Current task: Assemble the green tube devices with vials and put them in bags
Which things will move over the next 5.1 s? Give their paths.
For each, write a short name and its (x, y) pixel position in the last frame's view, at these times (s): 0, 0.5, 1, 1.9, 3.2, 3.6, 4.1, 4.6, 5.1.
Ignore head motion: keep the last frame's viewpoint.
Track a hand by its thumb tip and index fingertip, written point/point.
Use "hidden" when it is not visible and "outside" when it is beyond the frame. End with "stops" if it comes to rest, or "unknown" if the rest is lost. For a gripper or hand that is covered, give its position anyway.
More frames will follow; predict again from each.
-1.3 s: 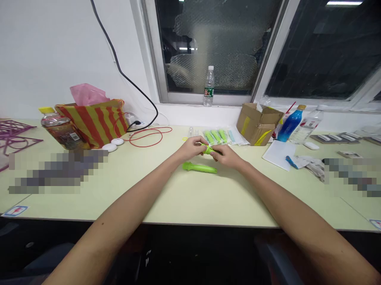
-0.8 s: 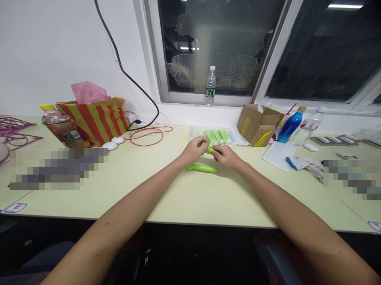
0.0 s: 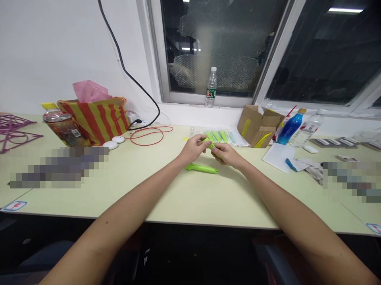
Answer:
green plastic tube device: (217, 151) (220, 155) (223, 153) (222, 156) (221, 159) (223, 147) (220, 148) (217, 150) (215, 153)
small clear vial with red mark: (198, 131) (198, 131) (198, 131) (198, 131) (198, 131) (198, 131) (201, 137) (205, 143) (206, 145)
left hand: (213, 143)/(209, 141) (214, 143)/(215, 140) (216, 145)/(220, 139) (214, 147)/(215, 143) (211, 148)/(213, 148) (182, 139)/(185, 138) (197, 137)/(201, 137) (203, 138)/(201, 139) (205, 140)/(203, 140)
right hand: (211, 147)/(214, 155) (216, 146)/(210, 152) (223, 138)/(215, 152) (217, 144)/(213, 153) (214, 149)/(217, 159) (221, 142)/(221, 143) (215, 150)/(217, 148) (218, 153)/(217, 153) (215, 156)/(215, 155)

